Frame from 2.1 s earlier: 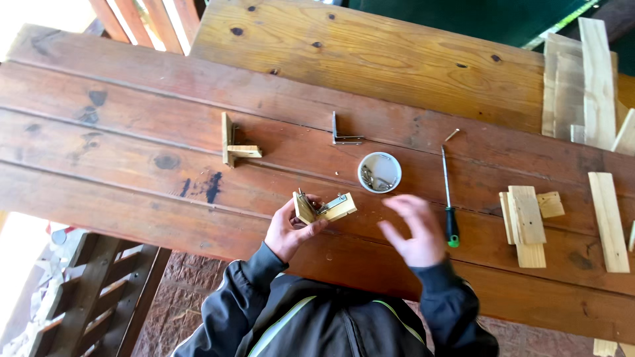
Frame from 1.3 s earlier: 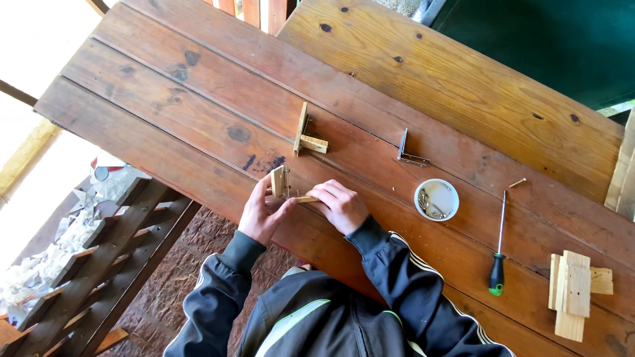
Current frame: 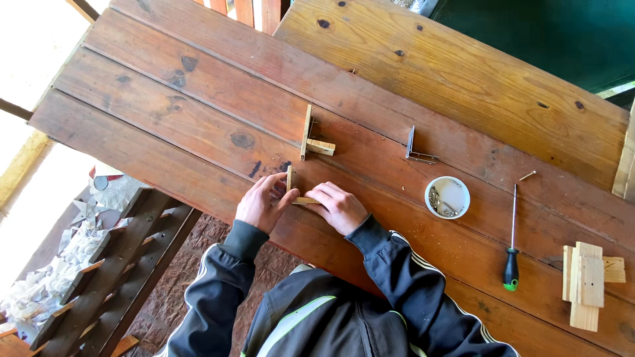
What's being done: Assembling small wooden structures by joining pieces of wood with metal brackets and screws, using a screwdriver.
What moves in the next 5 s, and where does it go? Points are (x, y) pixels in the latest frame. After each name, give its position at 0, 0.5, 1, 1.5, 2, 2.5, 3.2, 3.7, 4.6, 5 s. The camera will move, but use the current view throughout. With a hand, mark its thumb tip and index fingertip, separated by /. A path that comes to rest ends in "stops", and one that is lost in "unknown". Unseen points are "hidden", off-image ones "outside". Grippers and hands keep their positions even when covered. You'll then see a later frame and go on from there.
short wooden block with holes: (591, 281) (591, 281) (591, 281) (591, 281) (591, 281) (602, 284) (434, 256) stops
metal angle bracket: (411, 152) (411, 152) (411, 152) (411, 152) (411, 152) (411, 152) (411, 152) (411, 152) (415, 150) (426, 231)
left hand: (297, 192)/(287, 176) (302, 193)/(289, 177) (291, 191)/(280, 176) (399, 264)/(397, 258) (407, 247)/(395, 248) (405, 238)/(388, 247) (408, 257)/(406, 239) (415, 278)/(421, 233) (399, 251)/(399, 225) (418, 245)/(415, 215)
right hand: (308, 206)/(307, 198) (304, 209)/(304, 190) (327, 211)/(332, 190) (438, 269)/(440, 262) (583, 300)/(614, 301) (589, 296)/outside (436, 271)/(446, 247) (438, 273)/(446, 244) (412, 169)/(414, 170) (435, 241)/(439, 245)

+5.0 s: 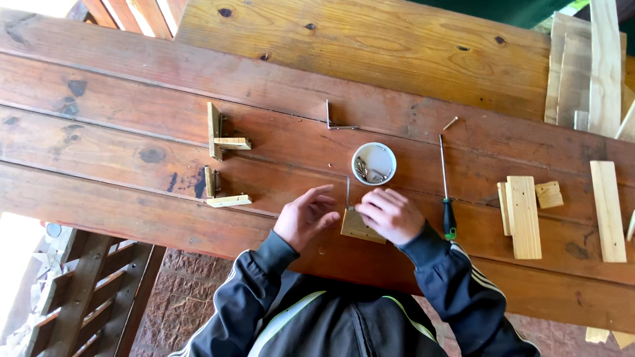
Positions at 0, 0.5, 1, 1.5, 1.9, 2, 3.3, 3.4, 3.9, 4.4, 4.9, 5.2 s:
metal angle bracket: (348, 202) (354, 220) (349, 227) stops
left hand: (340, 219)/(335, 189) (356, 230)/(352, 219) (350, 232)/(350, 224) (348, 234)/(349, 223) (351, 234)/(350, 224) stops
right hand: (360, 210)/(363, 213) (363, 232)/(367, 235) (368, 240)/(371, 223) (369, 239)/(369, 236) (370, 239)/(372, 231) (370, 239)/(372, 232) (368, 239)/(372, 232) (368, 240)/(371, 232) (378, 173)/(379, 169) (367, 172)/(364, 169) (380, 222)/(378, 215) (375, 235)/(374, 231)

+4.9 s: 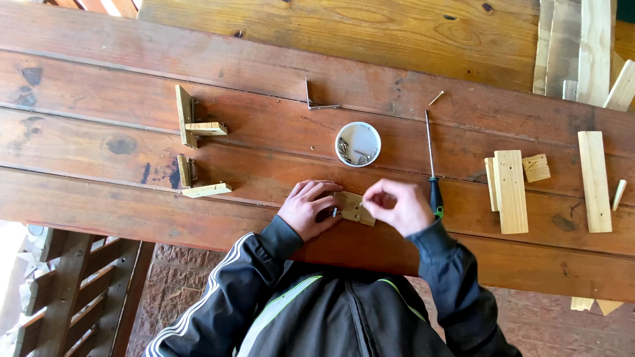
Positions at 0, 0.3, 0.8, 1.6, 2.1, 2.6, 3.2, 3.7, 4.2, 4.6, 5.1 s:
screwdriver with black and green handle: (434, 176) (434, 176) (434, 176) (434, 176) (434, 176) (434, 176) (434, 176) (434, 176) (485, 183) (438, 204) (422, 204)
small metal screw: (361, 204) (357, 216) (356, 217) (352, 217) (356, 219) stops
right hand: (366, 206)/(364, 199) (362, 218)/(361, 215) (357, 219)/(358, 220) (350, 223)/(349, 216) (357, 221)/(362, 220) (358, 222)/(355, 217) (358, 222)/(356, 212) (410, 197)/(428, 182) (509, 197)/(528, 190) (474, 195)/(477, 186) (453, 195)/(455, 182)

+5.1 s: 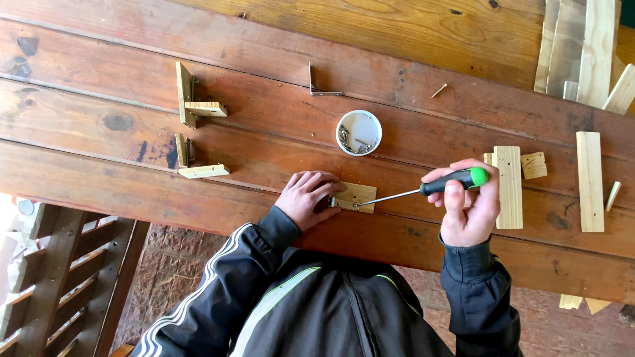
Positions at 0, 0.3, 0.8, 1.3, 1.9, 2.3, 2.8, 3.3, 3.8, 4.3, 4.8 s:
screwdriver with black and green handle: (422, 190) (404, 197) (411, 198) (403, 201) (402, 221) (422, 221) (465, 177) (439, 174) (395, 162) stops
right hand: (454, 182)/(456, 170) (417, 197)/(429, 170) (407, 197)/(448, 181) (420, 206)/(414, 181) (403, 211)/(419, 189) (411, 210)/(435, 185) (497, 191)/(509, 189) (445, 197)/(462, 191) (401, 163)/(405, 155) (349, 137)/(342, 128) (350, 139)/(348, 136)

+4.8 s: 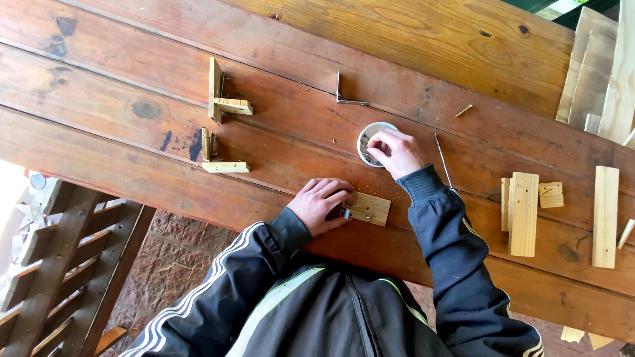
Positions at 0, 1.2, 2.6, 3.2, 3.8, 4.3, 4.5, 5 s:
screwdriver with black and green handle: (450, 184) (450, 184) (450, 184) (450, 184) (475, 196) (377, 208) (367, 208) (355, 208)
right hand: (370, 149)/(369, 146) (359, 217)/(357, 204) (349, 219)/(353, 209) (396, 203)/(404, 190) (504, 205)/(524, 203) (422, 197)/(445, 180) (408, 199)/(435, 177) (399, 201)/(424, 176)

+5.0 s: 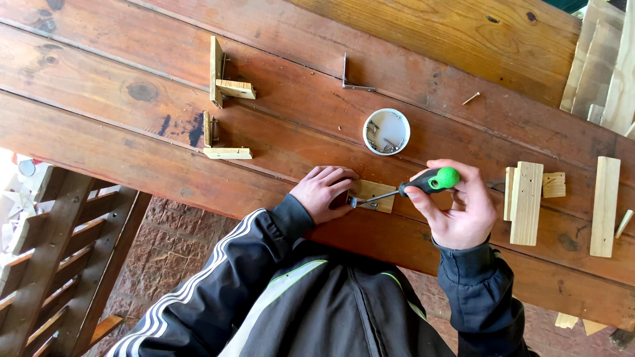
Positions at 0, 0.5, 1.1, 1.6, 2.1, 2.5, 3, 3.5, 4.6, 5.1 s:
screwdriver with black and green handle: (402, 190) (384, 199) (380, 213) (382, 203) (382, 203) (395, 201) (383, 206) (389, 205) (458, 191) (457, 188)
right hand: (412, 188)/(438, 163) (374, 207)/(387, 179) (383, 230)/(378, 212) (371, 210)/(384, 180) (386, 208)/(391, 178) (383, 197)/(409, 182) (392, 215)/(384, 190) (399, 206)/(405, 183) (447, 214)/(460, 205) (374, 213)/(378, 194)

